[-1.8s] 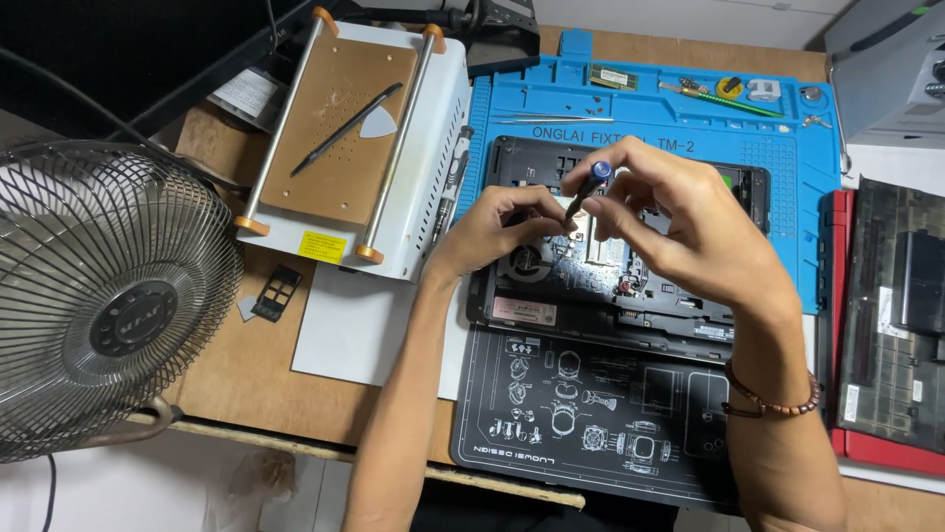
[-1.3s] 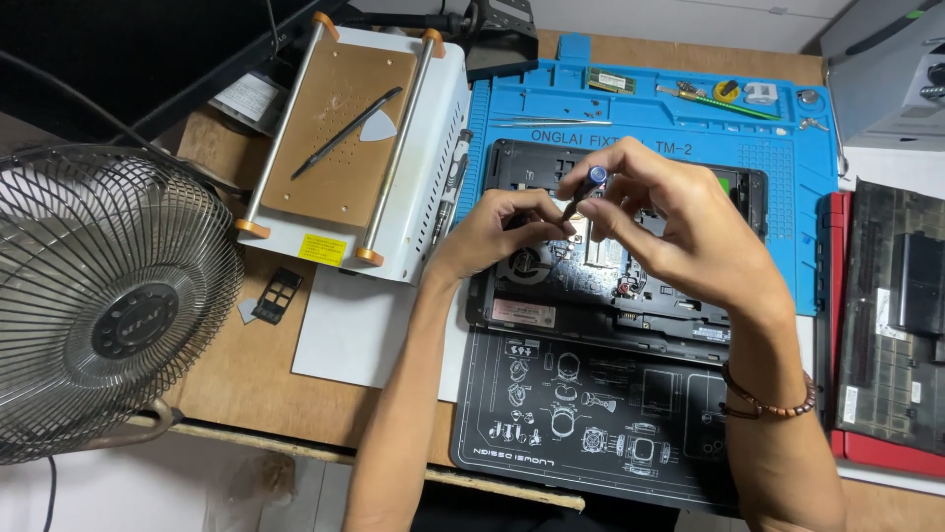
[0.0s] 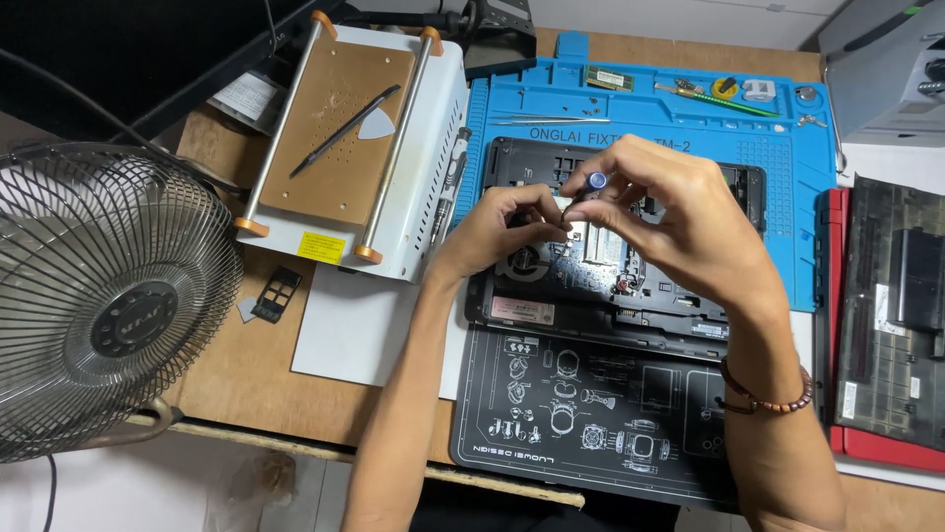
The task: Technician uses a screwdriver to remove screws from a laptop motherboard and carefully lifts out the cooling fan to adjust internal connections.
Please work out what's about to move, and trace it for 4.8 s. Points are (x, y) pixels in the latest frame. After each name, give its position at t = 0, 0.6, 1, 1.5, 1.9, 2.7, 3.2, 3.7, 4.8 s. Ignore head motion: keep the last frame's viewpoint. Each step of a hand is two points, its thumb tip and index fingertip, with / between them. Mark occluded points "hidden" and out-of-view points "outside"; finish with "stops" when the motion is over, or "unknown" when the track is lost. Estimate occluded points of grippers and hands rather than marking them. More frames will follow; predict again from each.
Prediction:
black screwdriver with blue cap: (580, 199) (587, 190) (584, 191) (587, 191) (586, 190) (590, 192) (587, 188) (591, 182) (696, 145)
left hand: (569, 234)/(560, 236) (563, 233)/(575, 219) (566, 226)/(564, 226) (568, 231)/(564, 230) (572, 234)/(569, 230) (570, 235)/(565, 230) (568, 237)/(558, 229) (569, 241)/(563, 226) (553, 198)/(542, 221)
right hand: (572, 218)/(573, 193) (582, 207)/(575, 179) (572, 211)/(573, 182) (577, 209)/(592, 193) (584, 204)/(577, 177) (575, 208)/(580, 183) (582, 197)/(579, 166) (590, 194)/(584, 163) (708, 135)/(738, 107)

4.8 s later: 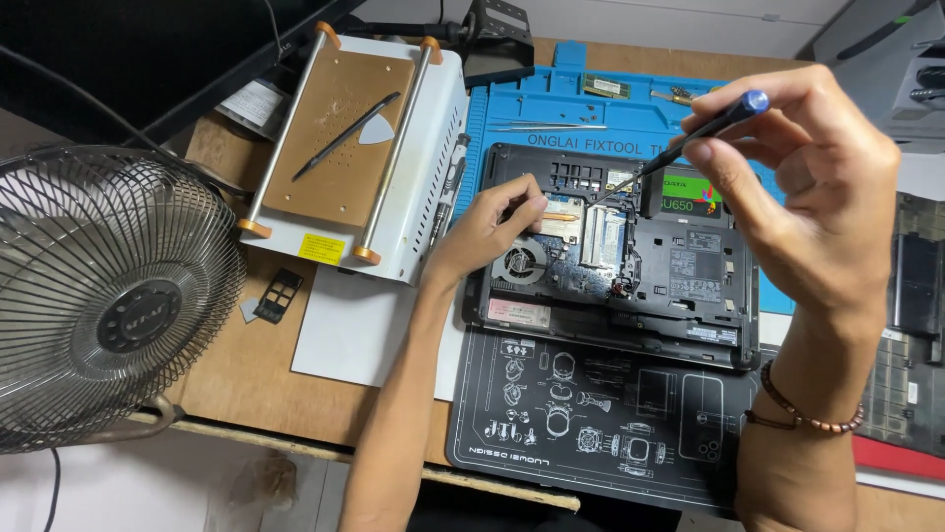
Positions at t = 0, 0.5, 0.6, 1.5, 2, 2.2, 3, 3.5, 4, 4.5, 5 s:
black screwdriver with blue cap: (679, 149) (774, 129) (784, 128) (828, 121) (866, 111) (867, 113) (894, 106) (903, 109) (925, 111) (940, 107) (943, 108)
left hand: (546, 202)/(535, 225) (563, 119)/(559, 123) (570, 116)/(567, 115) (600, 119)/(605, 118) (655, 117)/(653, 129) (643, 120)/(651, 130) (642, 122)/(658, 139) (674, 127)/(674, 131) (715, 133)/(722, 132) (700, 128)/(718, 144) (735, 127)/(729, 147)
right hand: (690, 140)/(718, 113) (782, 111)/(831, 87) (791, 111)/(840, 86) (856, 91)/(917, 72) (883, 89)/outside (885, 90)/outside (930, 84)/outside outside outside outside outside

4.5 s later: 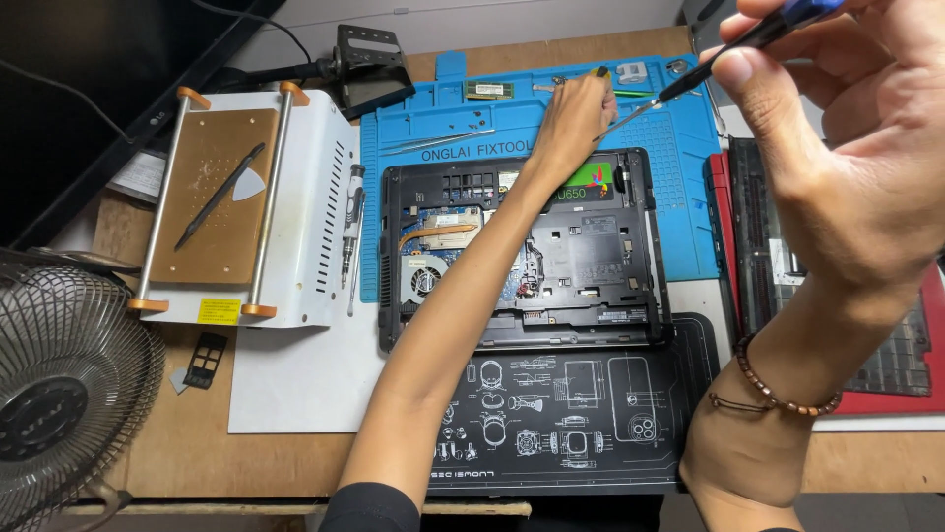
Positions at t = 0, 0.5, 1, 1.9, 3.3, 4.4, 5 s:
black screwdriver with blue cap: (697, 77) (704, 75) (696, 77) (694, 79) (587, 130) (586, 135) (581, 136)
left hand: (587, 111)/(604, 124) (621, 103)/(618, 125) (613, 107)/(622, 122) (606, 106)/(626, 121) (455, 286)/(449, 260) (440, 271)/(458, 263) (445, 269)/(461, 265)
right hand: (724, 43)/(769, 9) (730, 44)/(764, 29) (717, 50)/(758, 13) (718, 51)/(759, 12) (582, 117)/(602, 92) stops

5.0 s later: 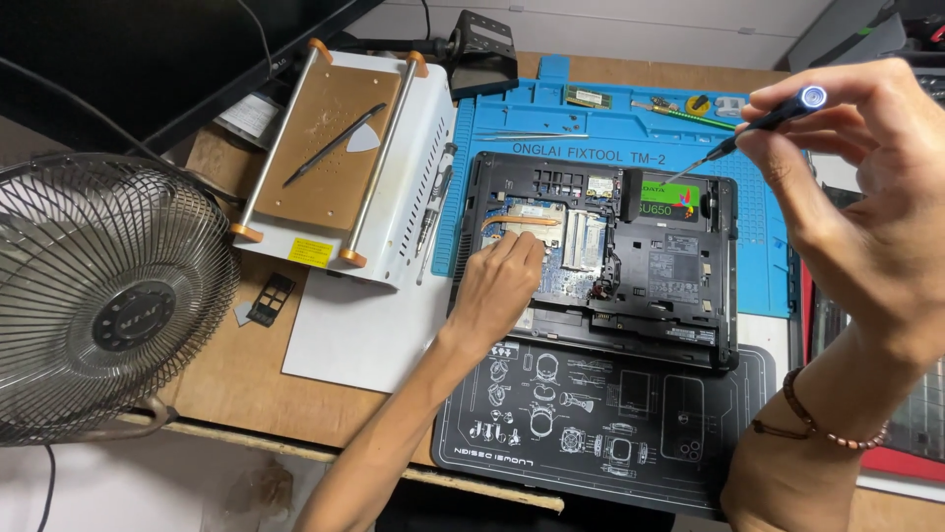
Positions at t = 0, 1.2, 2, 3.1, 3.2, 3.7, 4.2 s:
left hand: (516, 257)/(533, 256) (519, 259)/(536, 249) (525, 262)/(531, 244) (511, 256)/(526, 238) (512, 256)/(527, 237) (506, 247)/(524, 236) (499, 234)/(506, 214)
right hand: (746, 129)/(771, 99) (749, 126)/(775, 94) (746, 128)/(768, 95) (736, 128)/(761, 96) (738, 129)/(762, 97) (737, 130)/(760, 101) (727, 135)/(751, 103)

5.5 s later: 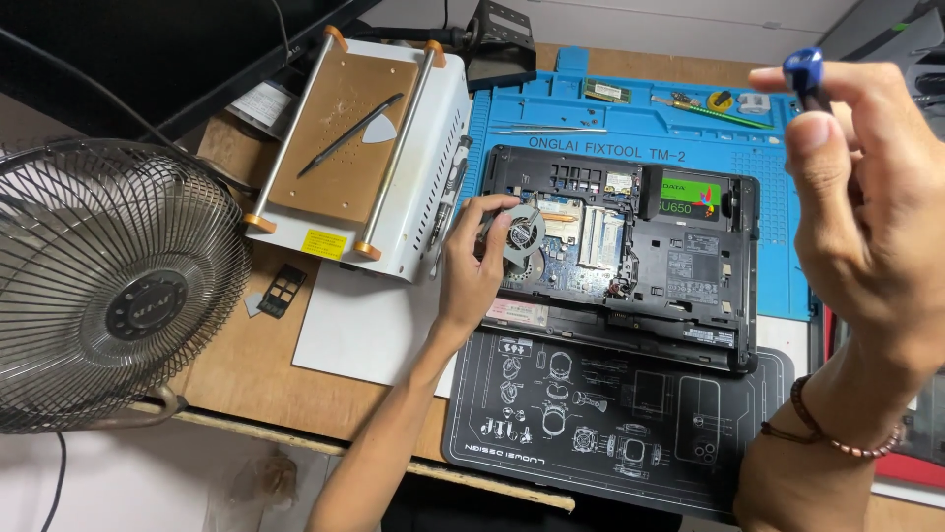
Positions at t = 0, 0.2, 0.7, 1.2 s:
black screwdriver with blue cap: (811, 98) (820, 98) (796, 98) (718, 159)
right hand: (809, 108)/(767, 78) (819, 118)/(766, 93) (788, 114)/(753, 82) (687, 170)/(678, 134)

